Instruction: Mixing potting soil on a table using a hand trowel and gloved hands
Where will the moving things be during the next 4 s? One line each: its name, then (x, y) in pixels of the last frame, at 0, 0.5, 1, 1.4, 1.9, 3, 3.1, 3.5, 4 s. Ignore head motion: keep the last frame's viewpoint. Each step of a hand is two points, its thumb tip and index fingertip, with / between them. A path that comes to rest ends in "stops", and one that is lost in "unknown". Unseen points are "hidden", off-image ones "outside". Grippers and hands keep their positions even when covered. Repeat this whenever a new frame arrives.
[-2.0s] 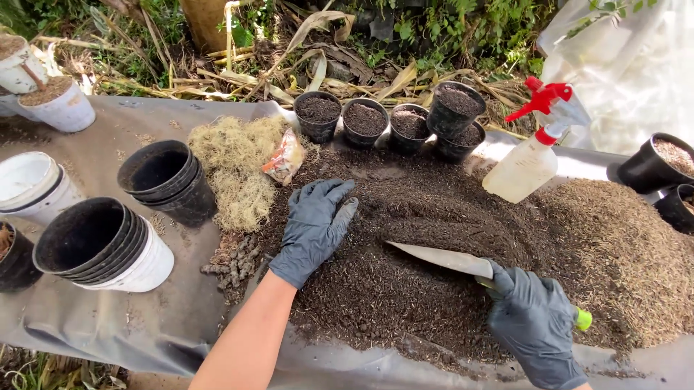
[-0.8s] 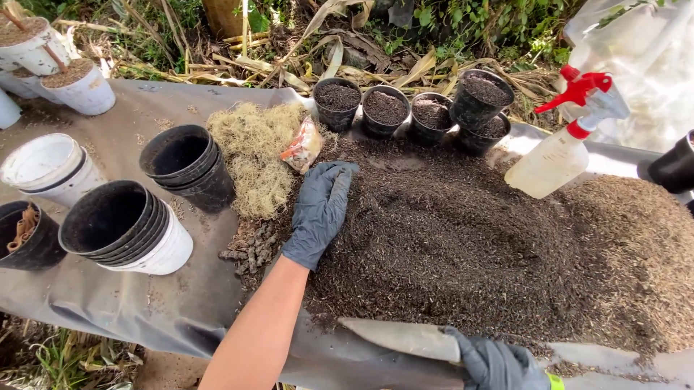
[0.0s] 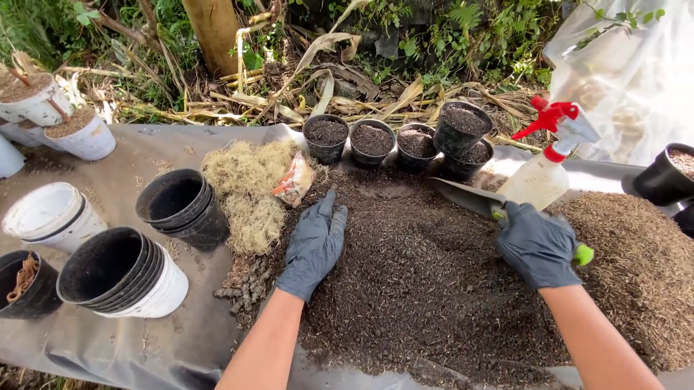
metal hand trowel with green-tipped handle: (493, 209) (430, 185) (465, 208) (496, 276) (591, 268) (538, 235) (537, 237) (520, 228) (483, 211)
pile of dark potting soil: (423, 276) (418, 279) (419, 280) (424, 276) (439, 281) (428, 276) stops
left hand: (342, 209)/(332, 188) (318, 195)/(319, 173) (351, 216)/(353, 190) (381, 265)/(392, 243) (368, 242)/(375, 214) (346, 214)/(359, 207) (346, 213)/(358, 208) (342, 212)/(356, 207) (353, 211)/(356, 191)
right hand: (507, 221)/(506, 220) (446, 199)/(437, 188) (482, 218)/(465, 203) (529, 288)/(511, 268) (598, 289)/(608, 267) (542, 252)/(541, 239) (542, 257)/(541, 243) (529, 246)/(525, 238) (497, 232)/(492, 219)

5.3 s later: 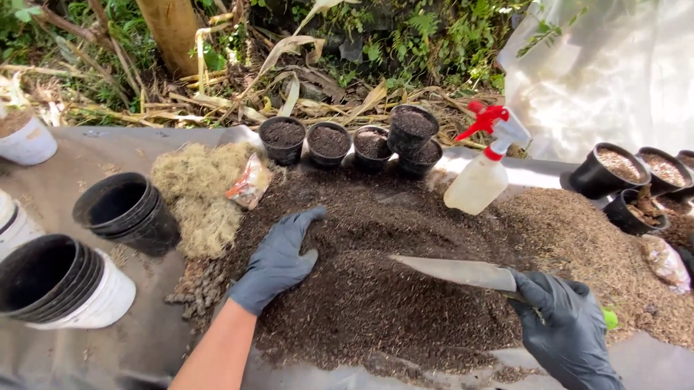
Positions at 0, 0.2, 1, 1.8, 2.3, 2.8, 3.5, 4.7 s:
metal hand trowel with green-tipped handle: (497, 280) (446, 283) (382, 197) (466, 251) (423, 277) (444, 256) (447, 259) (432, 194)
left hand: (314, 249)/(325, 210) (317, 236)/(315, 198) (314, 249)/(274, 211) (316, 273)/(331, 252) (320, 228)/(326, 203) (318, 237)/(314, 206) (299, 245)/(300, 212) (290, 221)/(298, 199)
right hand: (516, 299)/(505, 277) (483, 301)/(453, 279) (390, 209)/(388, 200) (502, 261)/(475, 233) (452, 291)/(442, 288) (453, 268)/(449, 262) (466, 271)/(467, 278) (444, 207)/(444, 210)

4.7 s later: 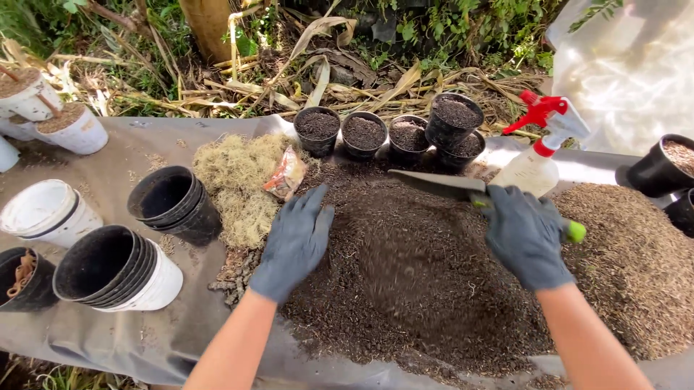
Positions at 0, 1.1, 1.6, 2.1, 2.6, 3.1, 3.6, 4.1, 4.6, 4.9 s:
metal hand trowel with green-tipped handle: (475, 192) (482, 280) (569, 321) (529, 279) (521, 289) (512, 300) (452, 223) (418, 189) (457, 212) (506, 250)
pile of dark potting soil: (412, 273) (412, 274) (416, 269) (416, 273) (427, 268) (414, 274) (404, 274) (409, 267) (411, 271) (412, 273)
left hand: (330, 217)/(338, 195) (368, 236)/(367, 210) (354, 227)/(359, 203) (344, 224)/(356, 211) (335, 216)/(343, 203) (317, 213)/(340, 207) (297, 216)/(313, 193) (324, 212)/(303, 187) (346, 231)/(346, 197) (360, 248)/(355, 208)
right hand: (487, 207)/(488, 209) (494, 304)/(488, 272) (576, 336)/(585, 319) (537, 300)/(538, 281) unknown

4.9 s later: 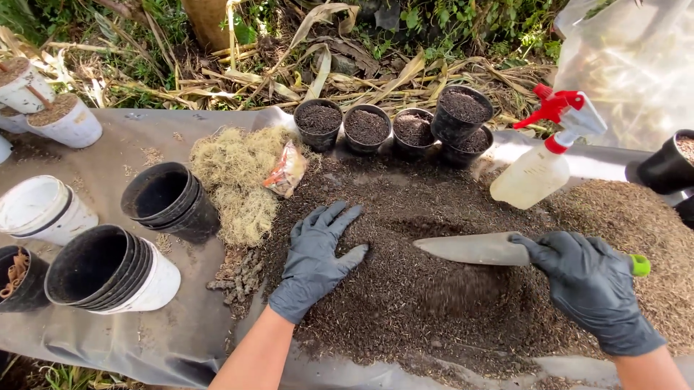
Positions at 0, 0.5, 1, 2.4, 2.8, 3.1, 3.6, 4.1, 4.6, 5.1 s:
metal hand trowel with green-tipped handle: (515, 250) (466, 276) (448, 263) (468, 213) (516, 249) (499, 266) (487, 262) (520, 278) (536, 251) (514, 220)
left hand: (365, 248)/(359, 206) (331, 219)/(335, 192) (344, 226)/(351, 207) (341, 225)/(338, 190) (341, 242)/(354, 223) (337, 233)/(344, 200) (338, 225)/(343, 200) (341, 225)/(343, 201) (339, 225)/(347, 205) (341, 222)/(349, 203)
right hand: (556, 253)/(514, 234) (497, 281)/(480, 273) (470, 277)/(461, 266) (486, 222)/(468, 213) (547, 265)/(529, 236) (523, 286)/(506, 260) (511, 289)/(499, 252) (559, 293)/(529, 262) (558, 273)/(555, 253) (529, 242)/(521, 236)

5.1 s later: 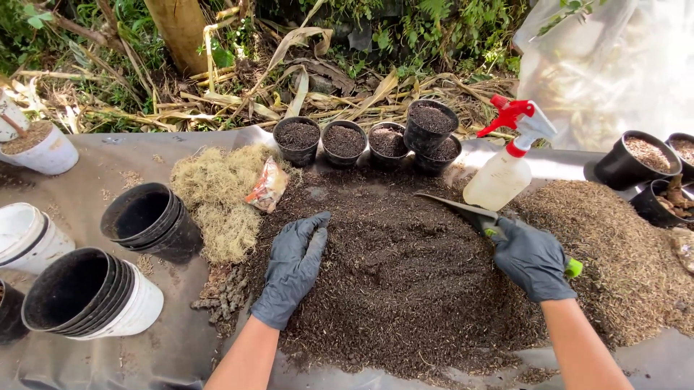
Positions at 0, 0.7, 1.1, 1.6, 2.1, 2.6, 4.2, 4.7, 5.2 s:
metal hand trowel with green-tipped handle: (486, 221) (545, 247) (520, 244) (554, 279) (503, 225) (436, 211) (502, 287) (487, 328) (470, 374)
pile of dark potting soil: (398, 276) (402, 275) (401, 275) (402, 276) (401, 277) (397, 280) (406, 273) (419, 269) (417, 272)
left hand: (322, 231)/(329, 213) (323, 231)/(330, 213) (321, 232)/(329, 214) (323, 232)/(333, 218) (315, 229)/(323, 211) (314, 221)/(325, 212) (346, 291)/(305, 228) (351, 225)/(360, 204) (319, 218)/(334, 225)
right hand: (501, 241)/(494, 236) (549, 261)/(552, 254) (537, 270)/(529, 266) (554, 290)/(559, 305) (503, 243)/(509, 238) (452, 226)/(445, 210) (510, 310)/(508, 277) unknown

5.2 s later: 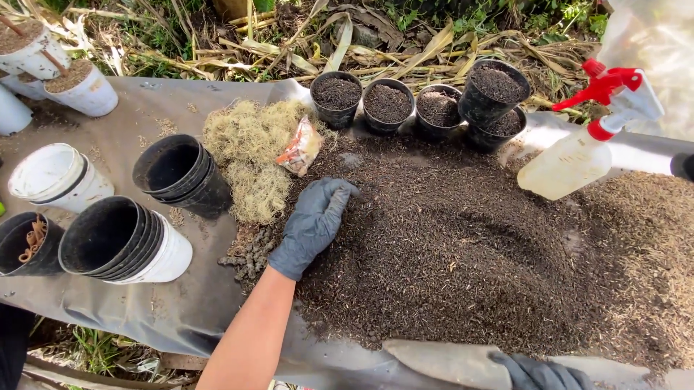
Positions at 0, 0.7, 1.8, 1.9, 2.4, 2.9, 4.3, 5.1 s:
metal hand trowel with green-tipped handle: (486, 368) (493, 192) (476, 248) (491, 252) (585, 227) (529, 223) (535, 277) (471, 273)
pile of dark potting soil: (445, 258) (426, 261) (428, 268) (428, 268) (435, 269) (430, 267) stops
left hand: (344, 189)/(359, 197) (328, 184)/(352, 166) (389, 248)/(394, 206) (377, 241)/(387, 208) (344, 205)/(364, 183) (334, 191)/(345, 172) (354, 227)/(372, 193) (330, 194)/(353, 174)
right hand: (522, 368)/(496, 352) (500, 205)/(503, 215) (527, 256)/(478, 228) (542, 259)/(498, 231) (590, 242)/(590, 232) (543, 253)/(537, 258) (561, 301)/(551, 295) (493, 284)/(494, 301)

